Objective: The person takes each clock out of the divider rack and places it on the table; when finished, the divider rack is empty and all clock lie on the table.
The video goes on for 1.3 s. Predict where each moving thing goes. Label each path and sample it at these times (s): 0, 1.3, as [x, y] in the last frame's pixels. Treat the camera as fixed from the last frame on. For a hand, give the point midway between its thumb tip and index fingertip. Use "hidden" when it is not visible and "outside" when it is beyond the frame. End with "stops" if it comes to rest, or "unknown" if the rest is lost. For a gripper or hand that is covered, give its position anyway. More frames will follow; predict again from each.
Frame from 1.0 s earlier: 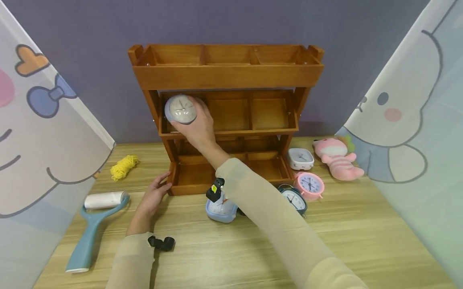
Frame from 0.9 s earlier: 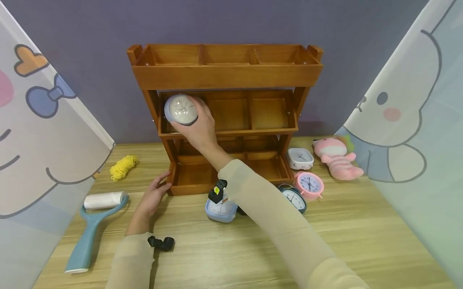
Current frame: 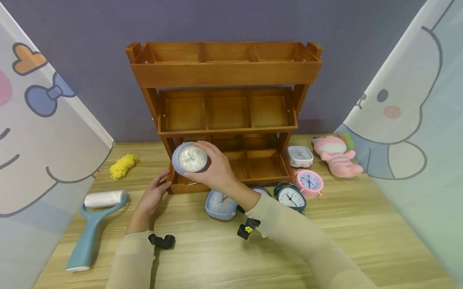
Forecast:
round lavender alarm clock with domed glass: [190, 159] [183, 201]
right hand: [184, 161] [177, 205]

